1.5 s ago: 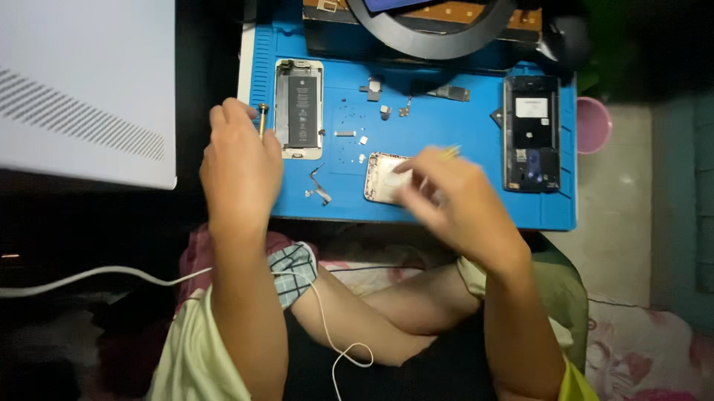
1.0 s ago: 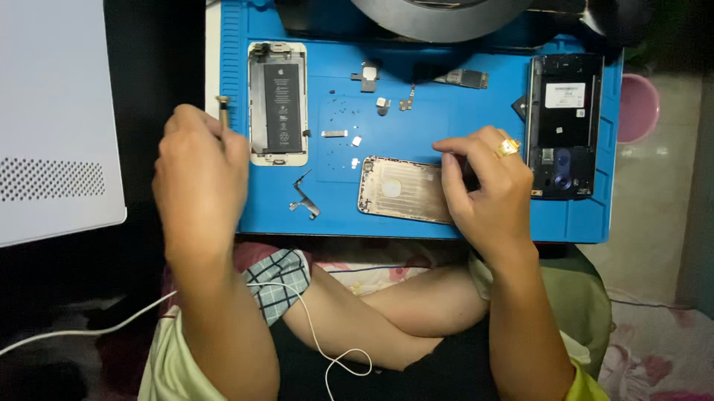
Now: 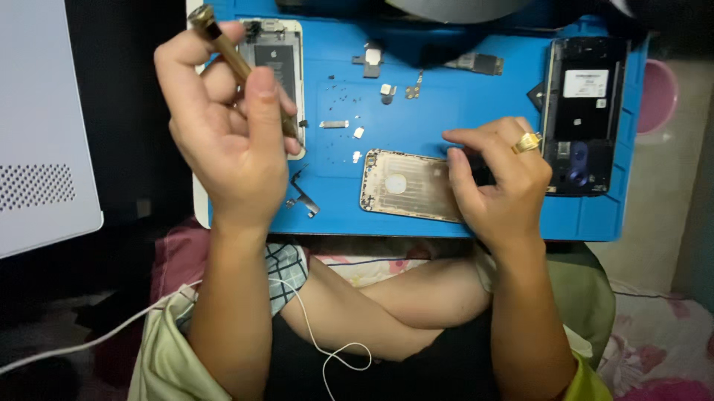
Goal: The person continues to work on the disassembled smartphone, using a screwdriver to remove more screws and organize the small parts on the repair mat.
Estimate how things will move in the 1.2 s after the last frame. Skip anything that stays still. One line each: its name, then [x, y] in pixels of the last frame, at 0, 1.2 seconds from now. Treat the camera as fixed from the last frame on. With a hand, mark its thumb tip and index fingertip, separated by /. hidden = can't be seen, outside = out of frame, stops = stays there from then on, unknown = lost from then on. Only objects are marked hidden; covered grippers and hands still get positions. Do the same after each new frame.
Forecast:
gold precision screwdriver: [243, 72] [331, 138]
left hand: [261, 73]/[229, 43] [365, 163]/[369, 155]
right hand: [457, 146]/[450, 144] [404, 204]/[415, 154]

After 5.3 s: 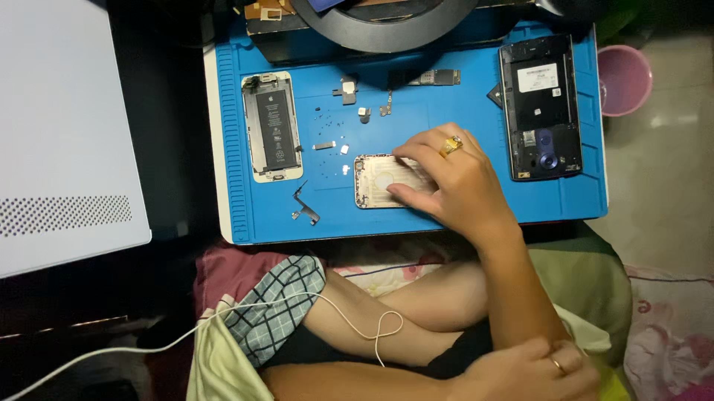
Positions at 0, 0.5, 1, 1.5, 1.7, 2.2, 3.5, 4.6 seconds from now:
gold precision screwdriver: hidden [474, 273] [213, 140] [227, 140] [231, 137] [235, 133] [246, 134] [252, 134]
phone logic board: [430, 78] [430, 78] [430, 78] [430, 78] [430, 78] [430, 78] [443, 93] [441, 102]
left hand: [569, 389]/[574, 386] [448, 276]/[453, 276] [228, 143]/[255, 139] [241, 140]/[268, 142] [244, 140]/[272, 143] [250, 137]/[278, 142] [262, 136]/[287, 143] [265, 134]/[292, 142]
right hand: [392, 190]/[398, 161] [390, 221]/[388, 164] [391, 205]/[394, 158] [402, 206]/[395, 161] [404, 203]/[394, 161] [442, 116]/[430, 79] [462, 116]/[464, 93] [464, 123]/[464, 95]

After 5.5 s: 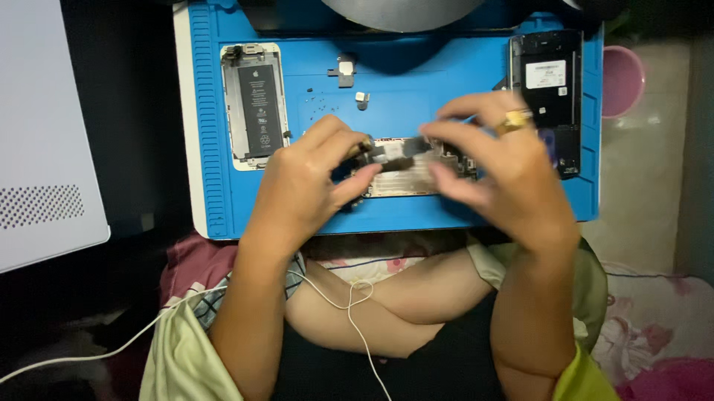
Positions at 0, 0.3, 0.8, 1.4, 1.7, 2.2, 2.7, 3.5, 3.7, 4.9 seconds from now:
gold precision screwdriver: [355, 151] [364, 149] [382, 153] [382, 148] [382, 148] [381, 152] [364, 150] [344, 140] [344, 139] [323, 126]
phone logic board: [393, 149] [400, 148] [420, 149] [414, 146] [414, 145] [412, 146] [407, 151] [396, 151] stops
left hand: [377, 173]/[367, 154] [378, 170]/[368, 150] [391, 168]/[383, 150] [387, 166]/[384, 144] [389, 164]/[384, 148] [387, 169]/[375, 154] [366, 160]/[368, 154] [346, 150]/[355, 138] [348, 149]/[355, 138] [335, 135]/[347, 130]
right hand: [432, 162]/[430, 130] [469, 154]/[461, 137] [467, 157]/[451, 142] [455, 162]/[443, 144] [443, 164]/[436, 147] [435, 158]/[430, 145] [431, 163]/[427, 152] [411, 158]/[416, 151] [413, 159]/[418, 153] [406, 163]/[408, 149]

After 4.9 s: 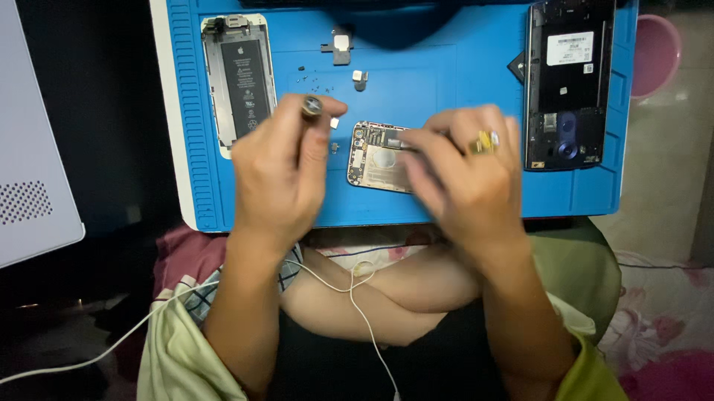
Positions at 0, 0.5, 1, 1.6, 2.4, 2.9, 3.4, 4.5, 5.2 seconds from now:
gold precision screwdriver: [309, 114] [407, 145] [392, 139] [196, 121] [200, 90] [212, 80] [222, 76] [256, 89] [251, 87]
metal phone back housing: [397, 159] [422, 165] [422, 165] [403, 162] [417, 157] [398, 153] [392, 153] [402, 159] [402, 159]
phone logic board: [392, 138] [416, 144] [416, 144] [391, 137] [413, 138] [382, 134] [377, 133] [394, 137] [390, 133]
left hand: [321, 124]/[338, 117] [389, 167]/[405, 130] [371, 154]/[389, 122] [154, 97]/[186, 99] [213, 88]/[183, 46] [243, 86]/[190, 44] [253, 83]/[209, 46] [287, 99]/[260, 63] [282, 97]/[254, 62]
right hand: [404, 152]/[407, 137] [322, 252]/[337, 240] [315, 266]/[329, 249] [367, 193]/[391, 143] [546, 123]/[517, 121] [371, 174]/[375, 157] [367, 173]/[368, 158] [404, 149]/[414, 130] [411, 133]/[422, 137]

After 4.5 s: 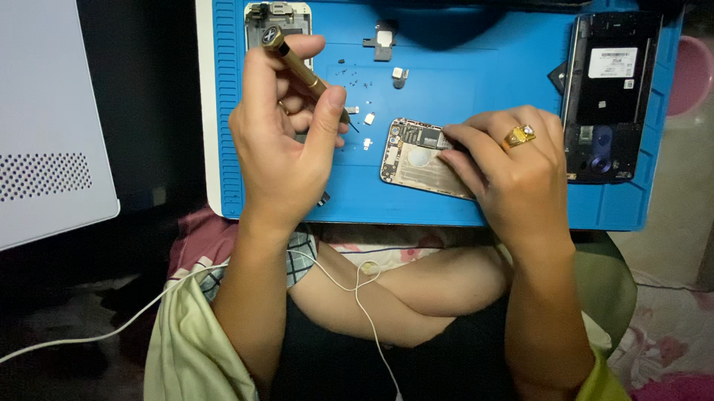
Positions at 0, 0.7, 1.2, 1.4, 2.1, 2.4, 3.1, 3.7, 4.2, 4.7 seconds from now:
gold precision screwdriver: [308, 78] [304, 76] [294, 76] [271, 73] [291, 132] [300, 143] [411, 147] [358, 119] [356, 126] [363, 128]
metal phone back housing: [435, 160] [435, 160] [435, 160] [435, 160] [435, 160] [439, 161] [449, 178] [439, 175] [431, 175] [433, 175]
phone logic board: [430, 138] [429, 133] [488, 66] [476, 79] [491, 78] stops
black angled flex cable with metal bracket: [325, 198] [325, 198] [325, 198] [325, 198] [325, 198] [316, 189] [363, 182] [414, 174] [405, 170] [407, 169]
left hand: [338, 91]/[315, 52] [334, 88]/[311, 51] [322, 86]/[296, 47] [298, 77]/[272, 45] [297, 152]/[281, 160] [307, 172]/[287, 165] [395, 167]/[401, 151] [372, 123]/[390, 124] [394, 128]/[391, 143] [400, 130]/[399, 141]
right hand: [439, 150]/[451, 133] [451, 134]/[461, 140] [513, 76]/[522, 85] [498, 79]/[505, 91] [462, 131]/[472, 119] [448, 148]/[452, 134] [468, 150]/[461, 152] [434, 147]/[436, 136] [423, 145]/[435, 142] [426, 141]/[435, 143]

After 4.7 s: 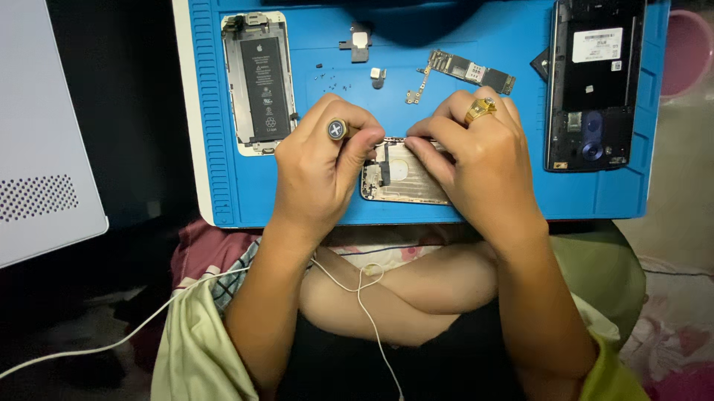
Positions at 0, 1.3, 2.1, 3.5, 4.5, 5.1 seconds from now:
gold precision screwdriver: [336, 131] [256, 100] [268, 101] [285, 100] [335, 111] [338, 113]
black angled flex cable with metal bracket: [385, 169] [387, 168] [388, 157] stops
left hand: [371, 131]/[375, 142] [249, 90]/[253, 90] [294, 109]/[281, 101] [293, 95]/[289, 81] [348, 112]/[337, 105] [354, 116]/[342, 106]

